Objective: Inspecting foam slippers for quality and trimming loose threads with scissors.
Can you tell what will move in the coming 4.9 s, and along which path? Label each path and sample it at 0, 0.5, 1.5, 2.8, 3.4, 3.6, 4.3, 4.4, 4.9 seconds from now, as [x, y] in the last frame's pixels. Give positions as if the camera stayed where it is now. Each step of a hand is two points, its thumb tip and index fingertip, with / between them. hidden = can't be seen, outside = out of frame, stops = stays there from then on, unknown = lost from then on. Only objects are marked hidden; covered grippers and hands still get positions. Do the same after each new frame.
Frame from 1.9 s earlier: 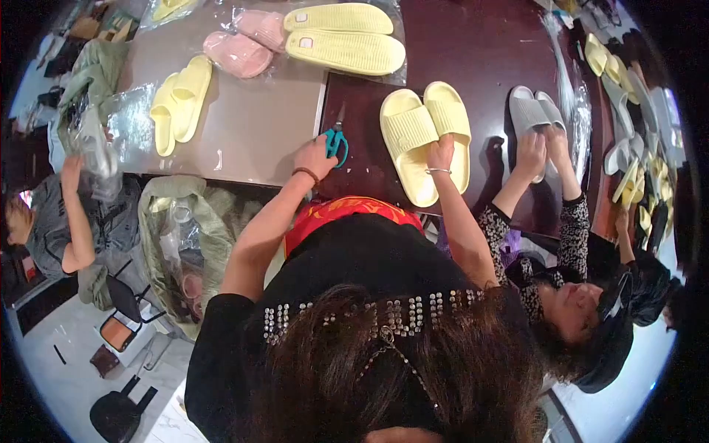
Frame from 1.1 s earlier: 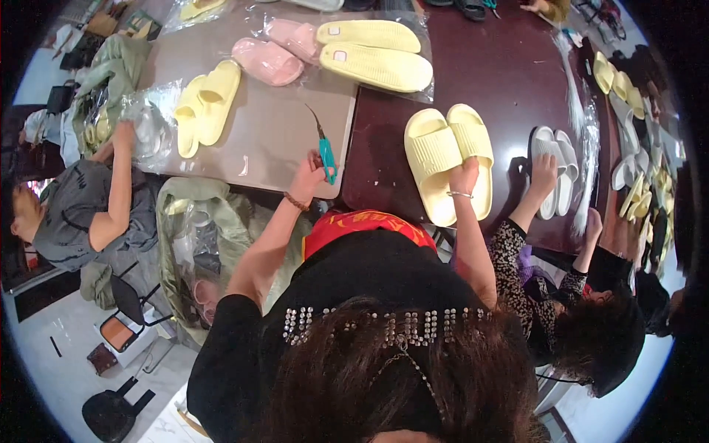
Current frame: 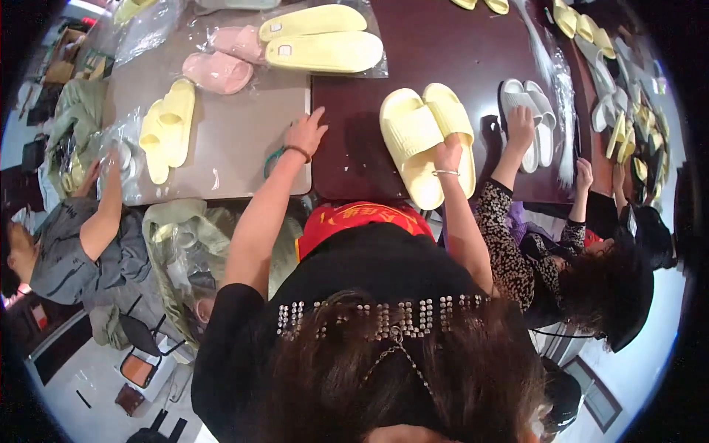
teal-handled scissors: [275, 159] [275, 159] [275, 159] [283, 152] [324, 152] [336, 154] [358, 163] stops
pair of yellow foam slippers: [428, 140] [428, 129] [399, 135] [428, 123] [434, 148] [430, 145] [437, 147] [438, 148] [442, 151]
left hand: [322, 127]/[316, 121] [286, 244]/[287, 240] [350, 103]/[347, 102] [291, 165]/[290, 164] [328, 164]/[317, 143] [333, 169]/[327, 147] [346, 180]/[347, 154] stops
right hand: [445, 146]/[446, 145] [442, 132]/[442, 130] [404, 135]/[404, 121] [441, 131]/[446, 123] [441, 149]/[447, 143] [450, 158]/[457, 150] [436, 164]/[449, 150] [439, 165]/[450, 154] [460, 176]/[462, 173]

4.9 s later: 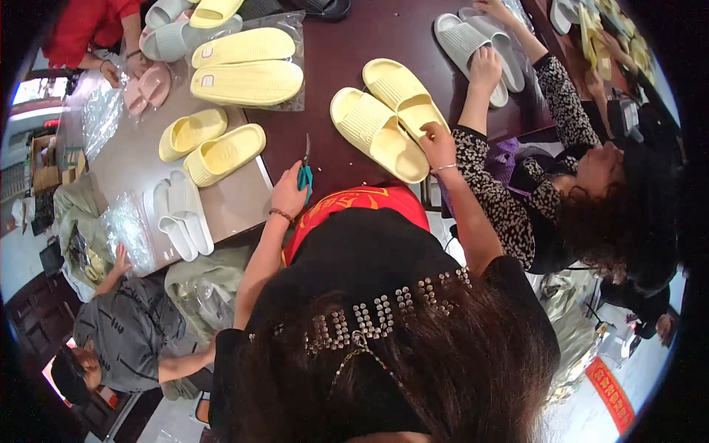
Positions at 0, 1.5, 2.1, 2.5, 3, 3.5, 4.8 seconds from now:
teal-handled scissors: [305, 171] [292, 181] [297, 186] [303, 179] [328, 132] [315, 122] [247, 168]
pair of yellow foam slippers: [392, 119] [392, 114] [396, 95] [392, 67] [372, 104] [370, 105] [369, 97]
left hand: [307, 185]/[298, 162] [294, 193]/[288, 170] [304, 199]/[292, 179] [309, 192]/[295, 172] [337, 146]/[337, 126] [328, 127]/[332, 116] [251, 181]/[245, 158]
right hand: [421, 136]/[422, 131] [394, 112]/[400, 108] [418, 94]/[418, 93] [404, 61]/[410, 61] [379, 112]/[379, 107] [379, 116]/[377, 109] [270, 254]/[259, 251]

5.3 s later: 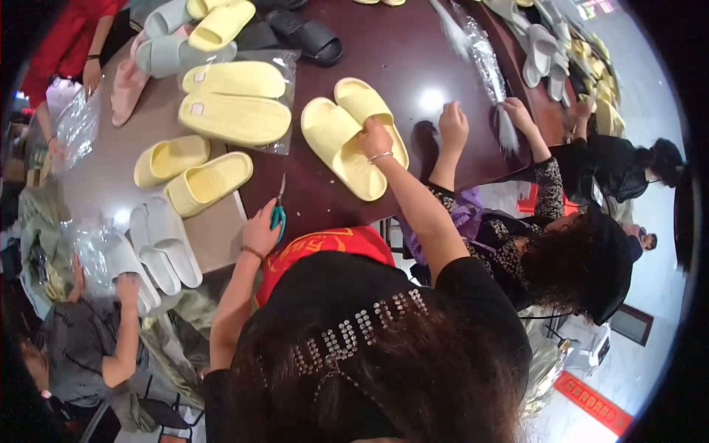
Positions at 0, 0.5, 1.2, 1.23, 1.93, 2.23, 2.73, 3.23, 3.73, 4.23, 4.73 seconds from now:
teal-handled scissors: [278, 210] [277, 221] [256, 237] [249, 237] [183, 251] [190, 246] [205, 256] [206, 230] [247, 221] [252, 213] [259, 183]
pair of yellow foam slippers: [354, 134] [486, 63] [440, 102] [443, 103] [441, 109] stops
light grey foam slipper: [174, 240] [174, 240] [174, 240] [174, 240] [203, 224] [209, 234] [269, 196] [257, 181] [300, 157] [301, 152] [331, 152]
light grey foam slipper: [152, 250] [152, 250] [152, 250] [152, 250] [175, 216] [185, 211] [232, 211] [226, 204] [256, 193] [277, 184] [300, 179]
left hand: [278, 221]/[275, 199] [277, 228]/[270, 208] [259, 242]/[241, 225] [252, 244]/[233, 228] [188, 250]/[171, 246] [196, 246]/[179, 244] [219, 258]/[195, 239] [223, 235]/[204, 221] [256, 233]/[242, 218] [262, 214]/[247, 198] [262, 189]/[247, 171]
right hand: [362, 133]/[367, 129] [457, 124]/[460, 124] [450, 101]/[458, 96] [453, 97]/[459, 92] [219, 205]/[198, 182] [222, 211]/[203, 184] [305, 176]/[287, 147] [280, 157]/[267, 136] [321, 162]/[320, 148] [295, 173]/[302, 163] [317, 168]/[328, 159]

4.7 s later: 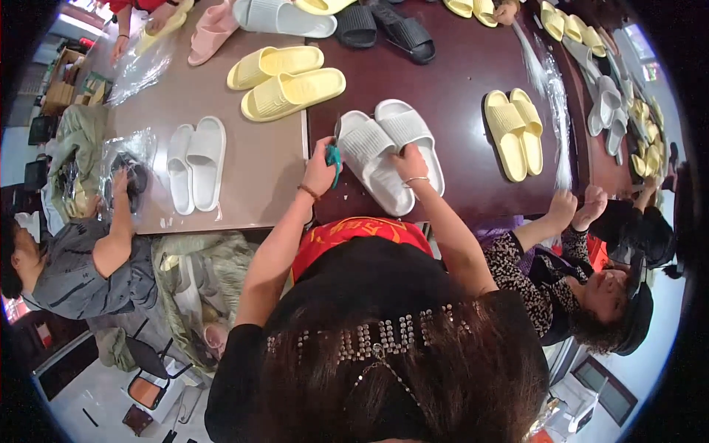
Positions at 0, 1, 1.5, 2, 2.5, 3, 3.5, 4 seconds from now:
teal-handled scissors: [333, 154] [314, 201] [313, 202] [303, 194] [314, 196] [353, 175] [376, 155] [277, 183]
light grey foam slipper: [412, 144] [428, 162] stops
light grey foam slipper: [374, 162] [391, 174] stops
left hand: [334, 161]/[325, 139] [320, 209]/[312, 192] [314, 209]/[308, 194] [302, 203]/[298, 186] [317, 206]/[311, 187] [359, 174]/[364, 164] [381, 149]/[385, 147] [285, 177]/[285, 167]
right hand: [391, 156]/[402, 152] [353, 149]/[363, 140] [367, 161]/[369, 146] [389, 128]/[387, 127] [377, 112]/[378, 111] [393, 119]/[393, 118] [399, 116]/[398, 114] [440, 140]/[438, 135]

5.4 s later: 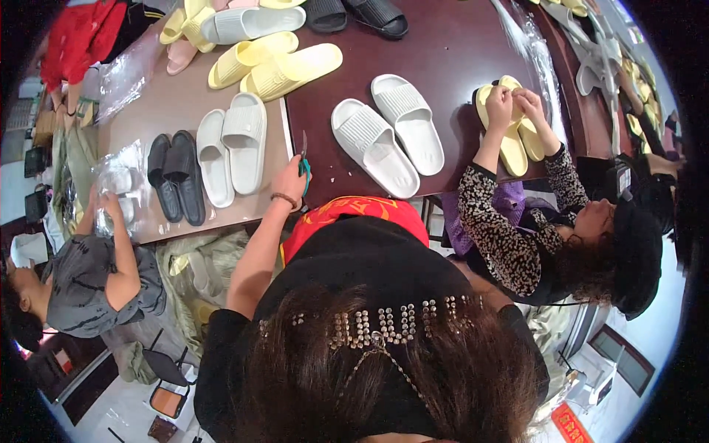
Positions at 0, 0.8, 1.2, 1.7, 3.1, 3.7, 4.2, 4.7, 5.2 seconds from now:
teal-handled scissors: [304, 164] [325, 166] [322, 168] [328, 175] [331, 192] stops
light grey foam slipper: [408, 123] [413, 99] [417, 112] [414, 112] [404, 104] [441, 84] [501, 82] stops
light grey foam slipper: [374, 147] [372, 126] [373, 130] [370, 125] [348, 141] [415, 106] [482, 92] stops
pair of light grey foam slippers: [232, 148] [232, 148] [232, 148] [232, 148] [232, 148] [232, 148] [232, 148] [299, 144] [298, 143]
left hand: [307, 169]/[298, 155] [322, 177]/[315, 157] [320, 179]/[312, 157] [328, 174]/[321, 154] [294, 147]/[299, 150] [374, 132]/[382, 126] [293, 172]/[288, 165] [308, 146]/[297, 141] [303, 199]/[299, 187]
right hand: [428, 266]/[427, 266] [397, 110]/[399, 105] [389, 117]/[399, 113] [384, 122]/[398, 117] [391, 139]/[399, 122] [431, 109]/[433, 98] [499, 100]/[498, 100] [359, 139]/[357, 128] [295, 130]/[316, 131]

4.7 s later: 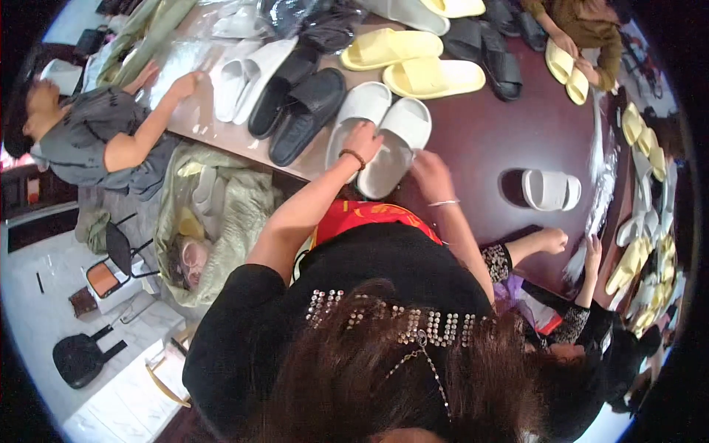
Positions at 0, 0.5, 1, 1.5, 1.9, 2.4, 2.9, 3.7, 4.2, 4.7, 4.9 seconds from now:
teal-handled scissors: [378, 193] [378, 193] [366, 178] [356, 164] [345, 162] [345, 162] [345, 162] [345, 162] [345, 162] hidden hidden
pair of light grey foam slippers: [379, 135] [381, 134] [445, 136] [436, 175] [436, 169] [444, 173] [458, 166] [470, 183] [470, 168] [541, 150] [577, 171]
pair of black foam slippers: [295, 106] [295, 106] [295, 106] [295, 106] [299, 94] [312, 99] [310, 86] [314, 99] [311, 97] [355, 115] [405, 136]
left hand: [379, 140]/[372, 129] [347, 181]/[350, 169] [380, 184]/[386, 170] [348, 174]/[349, 159] [330, 109]/[318, 96] [352, 114]/[341, 110] [332, 105]/[318, 107] [309, 101]/[291, 91] [309, 98]/[291, 87] [335, 119]/[331, 104] [382, 135]/[378, 118]
right hand: [427, 164]/[430, 153] [378, 119]/[393, 131] [454, 137]/[458, 142] [437, 175]/[454, 165] [433, 173]/[452, 154] [441, 179]/[453, 171] [463, 181]/[467, 178] [471, 194]/[484, 191] [477, 173]/[480, 178] [553, 164]/[551, 162] [575, 137]/[574, 136]

